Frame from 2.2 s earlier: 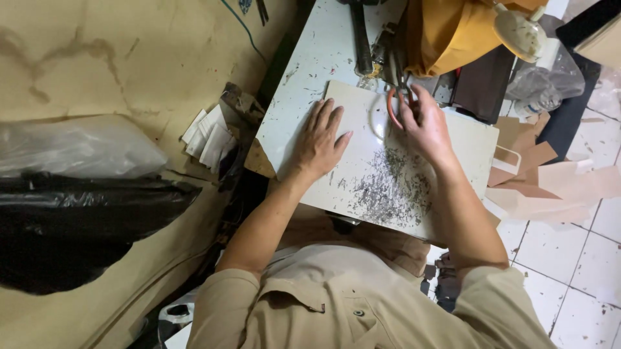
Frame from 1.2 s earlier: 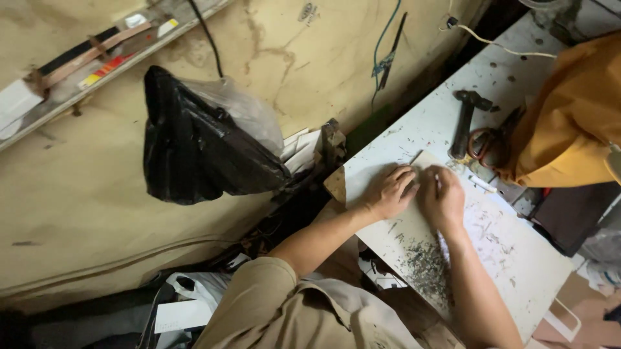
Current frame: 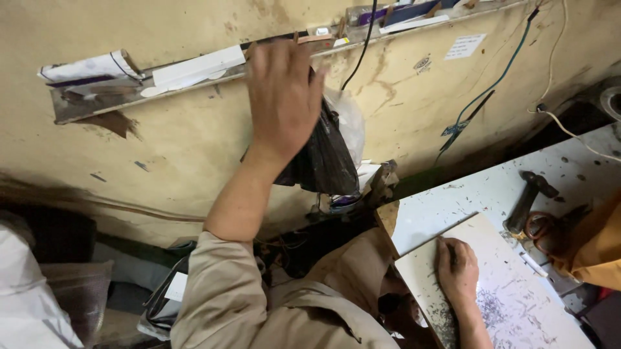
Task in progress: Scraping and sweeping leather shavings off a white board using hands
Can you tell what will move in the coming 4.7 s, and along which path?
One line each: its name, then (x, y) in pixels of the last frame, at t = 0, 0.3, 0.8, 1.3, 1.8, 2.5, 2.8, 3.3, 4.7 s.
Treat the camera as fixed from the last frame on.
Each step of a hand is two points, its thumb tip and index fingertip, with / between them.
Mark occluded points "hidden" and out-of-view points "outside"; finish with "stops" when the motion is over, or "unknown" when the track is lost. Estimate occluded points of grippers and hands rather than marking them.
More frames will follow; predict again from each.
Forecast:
white rectangular board: (495, 296) (495, 296) (495, 296) (495, 296) (495, 296) (495, 296) (495, 296) (495, 296) (518, 313)
small metal blade: hidden hidden hidden hidden hidden (361, 75) (455, 271) outside outside
left hand: (328, 68)/(308, 52) (321, 67)/(300, 52) (321, 50)/(309, 49) (319, 44)/(306, 48) (320, 46)/(309, 47) (353, 80)/(346, 81) (451, 259)/(458, 251) (509, 298)/(513, 293) (472, 243)/(474, 234)
right hand: (441, 244)/(442, 241) (443, 246)/(443, 242) (441, 245)/(442, 241) (441, 246)/(441, 242) (440, 246)/(440, 242) (448, 247)/(448, 246) (471, 279)/(482, 265) outside outside

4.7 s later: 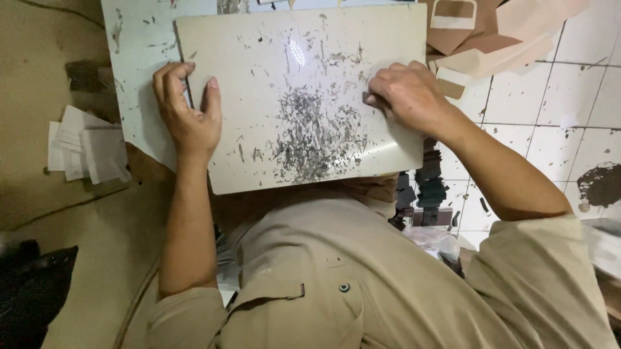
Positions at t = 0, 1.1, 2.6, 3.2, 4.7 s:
white rectangular board: (309, 99) (285, 103) (276, 107) (290, 108) (303, 105)
small metal blade: (370, 98) (340, 62) (336, 4) hidden hidden
left hand: (208, 80)/(193, 72) (208, 81)/(191, 72) (215, 86)/(196, 74) (209, 83)/(197, 74) (132, 97)/(119, 70)
right hand: (363, 100)/(376, 98) (331, 56)/(347, 63) (329, 3)/(351, 12) (304, 26)/(304, 34) (205, 73)/(217, 63)

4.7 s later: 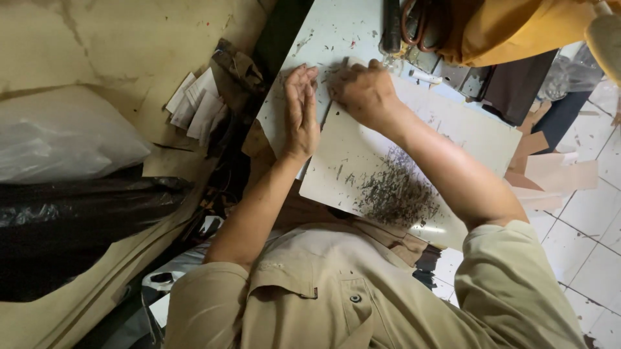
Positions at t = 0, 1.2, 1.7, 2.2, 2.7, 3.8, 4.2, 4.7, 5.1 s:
left hand: (308, 90)/(305, 68) (318, 95)/(318, 72) (317, 96)/(317, 73) (328, 101)/(329, 79) (346, 105)/(341, 76) (314, 93)/(314, 65) (317, 91)/(315, 66) (337, 101)/(337, 79) (336, 103)/(337, 83)
right hand: (343, 97)/(354, 95) (349, 142)/(367, 155) (357, 146)/(360, 161) (361, 157)/(377, 174) (369, 153)/(384, 163) (323, 183)/(305, 177) (342, 151)/(332, 145) (351, 157)/(354, 149) (342, 195)/(322, 182)

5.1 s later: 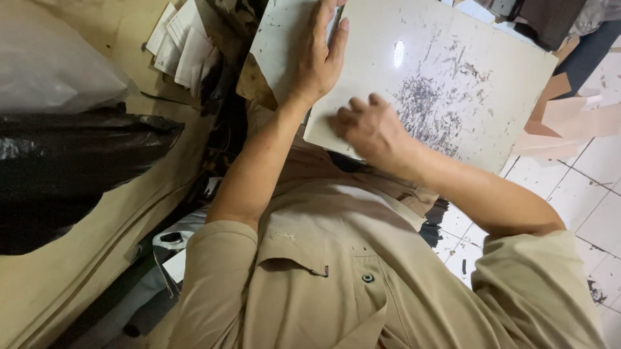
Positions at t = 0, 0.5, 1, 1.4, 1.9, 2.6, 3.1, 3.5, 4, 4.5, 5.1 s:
small metal blade: hidden hidden hidden hidden hidden hidden (386, 43) (410, 56) (443, 90) (438, 112) outside
left hand: (343, 21)/outside (335, 18)/outside (337, 21)/outside (336, 19)/outside (348, 21)/outside (348, 21)/outside (347, 20)/outside (389, 62)/(382, 34) (403, 120)/(402, 131) (433, 113)/(429, 113) outside
right hand: (351, 135)/(328, 121) (341, 128)/(322, 119) (370, 136)/(340, 123) (389, 105)/(369, 94) (450, 27)/(430, 13) outside/(421, 30) (385, 48)/(378, 47) (411, 53)/(413, 57) (446, 90)/(445, 85) (438, 119)/(435, 119) outside

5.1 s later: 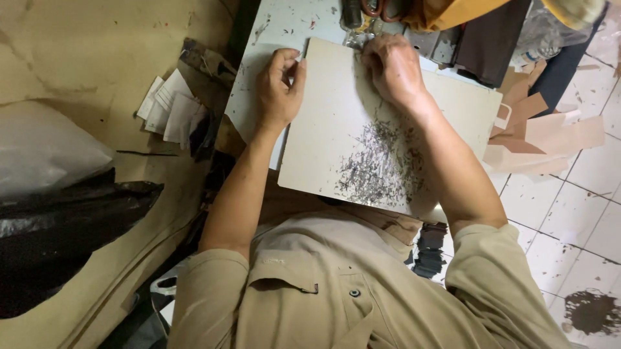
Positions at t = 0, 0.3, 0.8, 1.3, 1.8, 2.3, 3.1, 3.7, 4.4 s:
small metal blade: (367, 56) (363, 61) (355, 70) (346, 81) hidden hidden (468, 115) (440, 112) (475, 130)
left hand: (303, 63)/(301, 60) (306, 63)/(302, 57) (306, 65)/(301, 58) (308, 66)/(302, 57) (309, 67)/(302, 56) (309, 66)/(303, 57) (316, 68)/(312, 57) (335, 73)/(331, 55) (351, 72)/(346, 53)
right hand: (379, 51)/(368, 55) (372, 52)/(361, 67) (364, 58)/(356, 64) (362, 65)/(360, 84) (357, 59)/(345, 54) (361, 65)/(346, 74) (462, 114)/(464, 118) (457, 104)/(451, 113) (475, 135)/(474, 139)

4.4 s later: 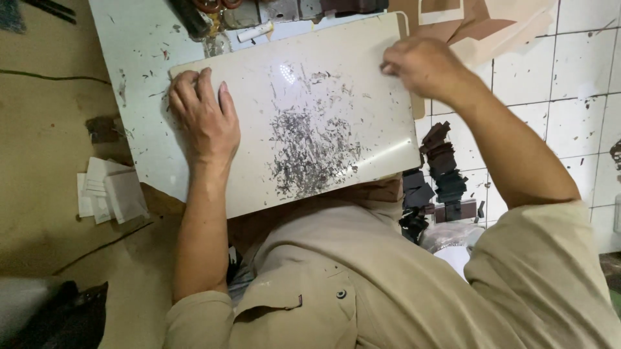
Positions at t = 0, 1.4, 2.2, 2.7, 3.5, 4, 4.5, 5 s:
small metal blade: (384, 68) (398, 40) (398, 42) (398, 60) (401, 45) (399, 73) (406, 108) (408, 117)
right hand: (386, 73)/(390, 77) (401, 44)/(412, 51) (422, 39)/(413, 47) (418, 50)/(407, 57) (407, 45)/(408, 51) (410, 72)/(406, 75) (421, 109)/(408, 107) (427, 120)/(408, 119)

